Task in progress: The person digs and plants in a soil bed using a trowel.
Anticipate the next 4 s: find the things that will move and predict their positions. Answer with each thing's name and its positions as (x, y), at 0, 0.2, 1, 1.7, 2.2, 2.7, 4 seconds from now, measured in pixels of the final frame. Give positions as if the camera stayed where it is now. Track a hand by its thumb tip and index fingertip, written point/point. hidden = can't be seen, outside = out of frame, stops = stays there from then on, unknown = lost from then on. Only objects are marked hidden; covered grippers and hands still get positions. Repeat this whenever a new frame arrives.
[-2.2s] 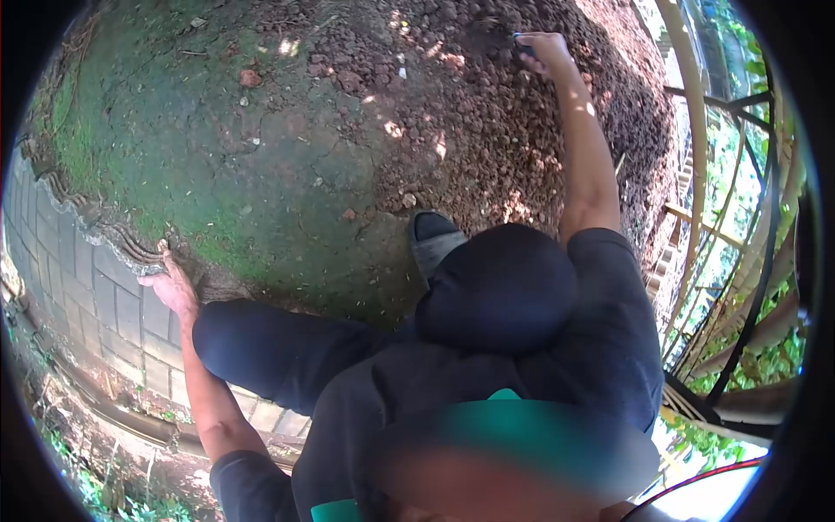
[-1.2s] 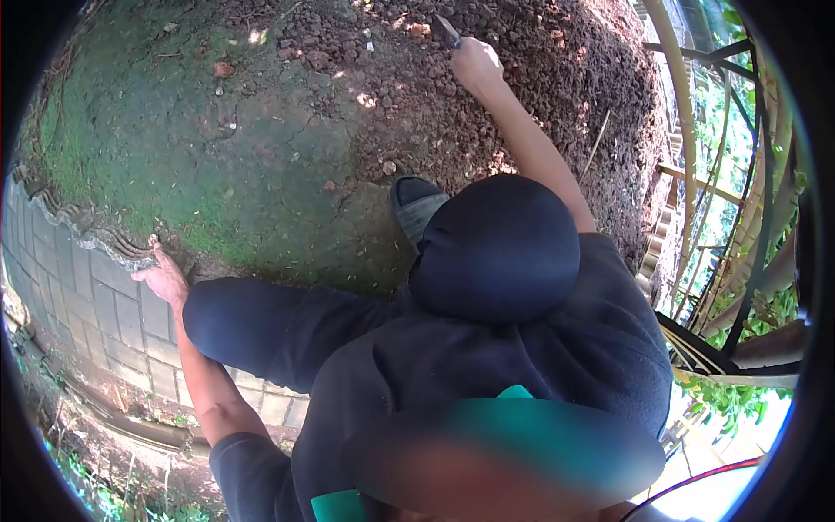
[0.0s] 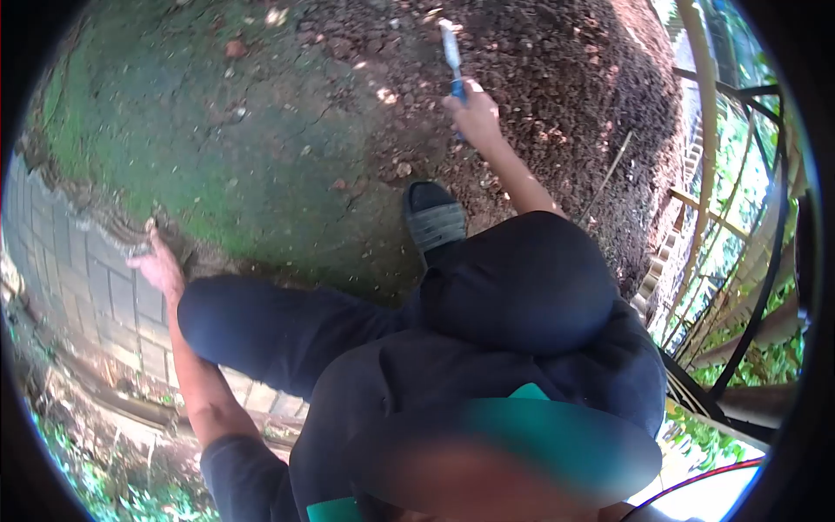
left hand: (154, 226)/(125, 264) (155, 223)/(127, 261) (151, 227)/(126, 265) (155, 219)/(130, 264) (177, 186)/(147, 224) (221, 144)/(169, 172) (165, 230)/(134, 258)
right hand: (455, 88)/(461, 85) (479, 22)/(483, 21) (416, 131)/(403, 110) (424, 147)/(412, 128) (536, 232)/(533, 224) (591, 353)/(594, 357) (454, 92)/(460, 95)

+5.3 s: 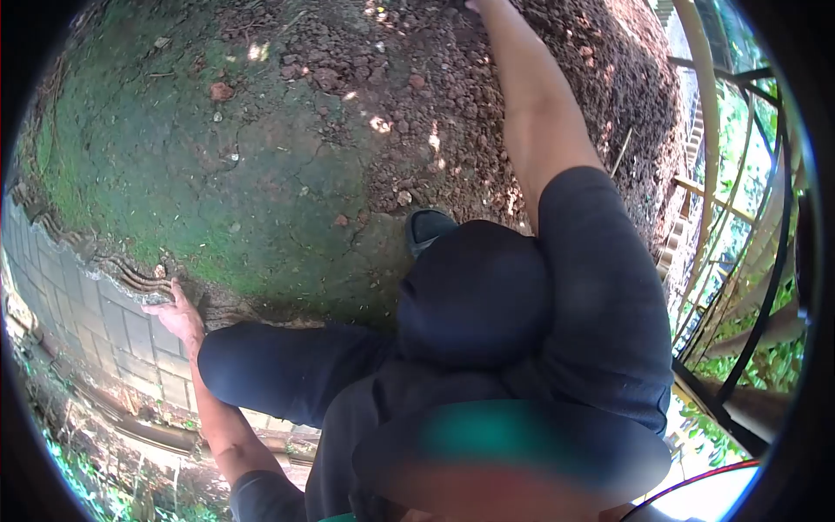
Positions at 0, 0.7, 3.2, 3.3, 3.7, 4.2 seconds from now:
blue-handled trowel: hidden (520, 61) (505, 58) (494, 45) (503, 54) (514, 66)
right hand: outside (522, 69)/(525, 68) (503, 56)/(513, 68) (505, 61)/(517, 65) (466, 8)/(469, 7) (521, 71)/(522, 65)

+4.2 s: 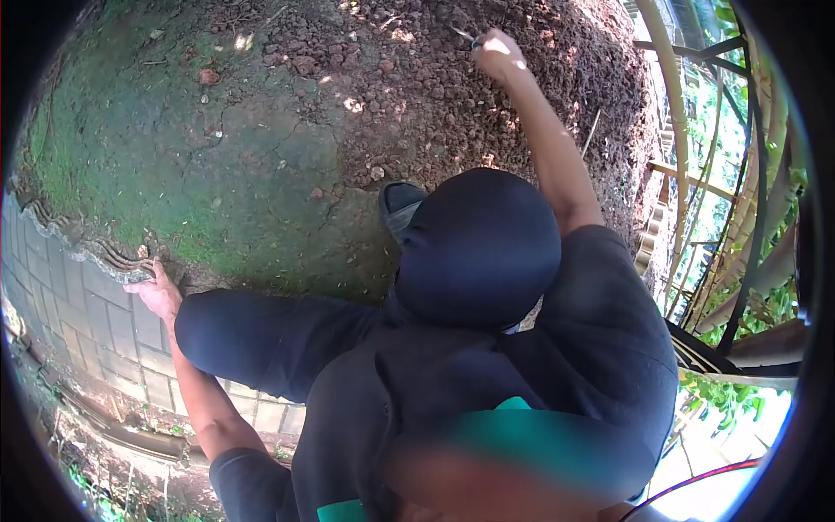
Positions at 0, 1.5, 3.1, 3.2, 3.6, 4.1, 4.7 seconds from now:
blue-handled trowel: (474, 43) (460, 54) (436, 46) (436, 24) (476, 51) (444, 40) (442, 28)
right hand: (481, 48)/(482, 44) (448, 34)/(449, 35) (438, 28)/(435, 43) (426, 16)/(435, 21) (474, 54)/(475, 61) (441, 43)/(442, 56) (421, 4)/(422, 13)

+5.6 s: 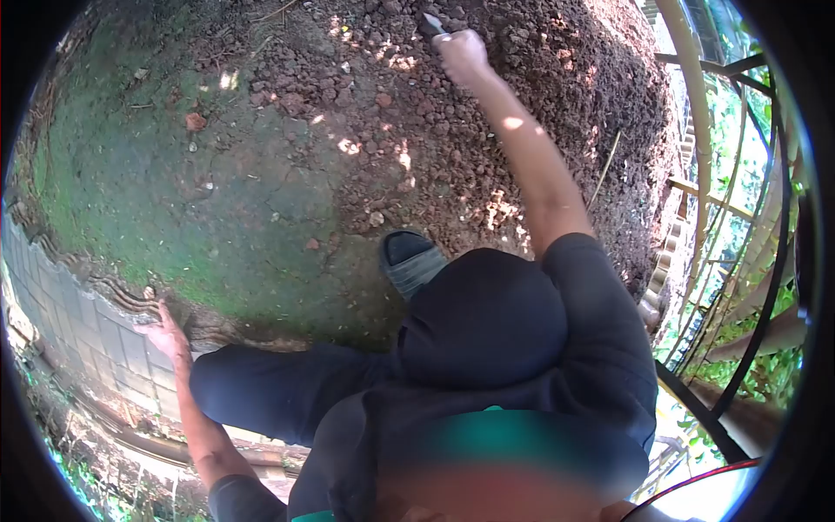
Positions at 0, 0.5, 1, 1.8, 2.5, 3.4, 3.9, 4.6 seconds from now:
blue-handled trowel: (442, 34) (481, 45) (517, 109) (474, 115) (532, 45) hidden hidden hidden
thin dry twigs: (274, 12) (274, 12) (410, 35) outside outside outside (441, 0) outside
left hand: (161, 299)/(132, 326) (240, 189)/(225, 183) (424, 41)/(421, 53) outside (485, 12)/(482, 17) unknown
right hand: (439, 43)/(444, 48) (485, 43)/(464, 54) (519, 121)/(514, 132) (482, 124)/(475, 122) (531, 63)/(524, 59) unknown

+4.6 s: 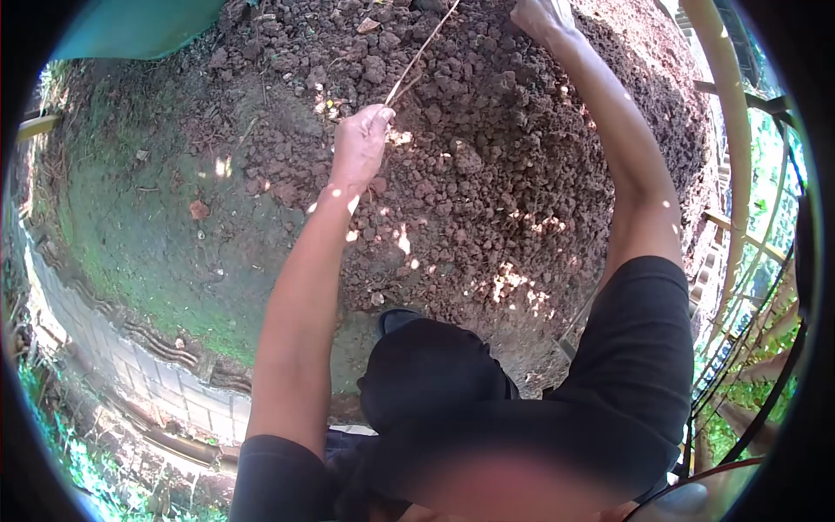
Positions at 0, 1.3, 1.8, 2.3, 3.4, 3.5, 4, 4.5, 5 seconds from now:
blue-handled trowel: hidden hidden hidden hidden (407, 214) (499, 183) (338, 236) (397, 135) (460, 117)
thin dry twigs: (420, 54) hidden (473, 11) hidden hidden hidden hidden hidden hidden

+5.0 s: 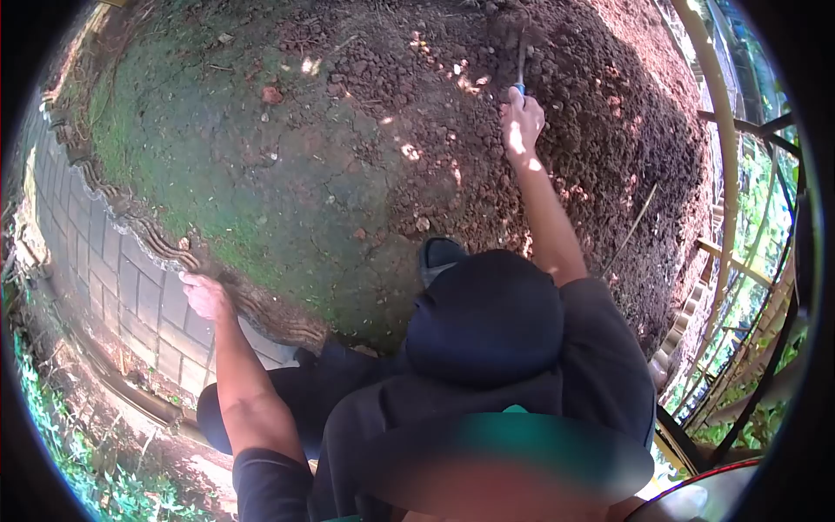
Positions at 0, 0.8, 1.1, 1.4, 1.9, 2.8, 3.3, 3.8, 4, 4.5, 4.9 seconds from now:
blue-handled trowel: (519, 85) (473, 49) (464, 58) (471, 54) (495, 75) (489, 51) (530, 128) (506, 116) stops
weed root with soil clump: hidden hidden hidden hidden hidden hidden hidden hidden (533, 59) (527, 123) (593, 119)
left hand: (183, 271)/(193, 283) (205, 294)/(212, 300) (208, 297)/(214, 300) (205, 296)/(213, 296) (209, 293)/(213, 295) (226, 314)/(221, 313) (224, 308)/(214, 307) (226, 317)/(219, 315) (225, 310)/(218, 311) (211, 296)/(209, 299) (214, 298)/(208, 299)
right hand: (510, 89)/(508, 105) (473, 60)/(476, 60) (450, 72)/(454, 74) (465, 59)/(471, 68) (501, 83)/(506, 85) (493, 50)/(493, 57) (528, 133)/(530, 137) (549, 27)/(548, 27) (562, 51)/(560, 50) (548, 123)/(545, 117) (602, 120)/(600, 114)

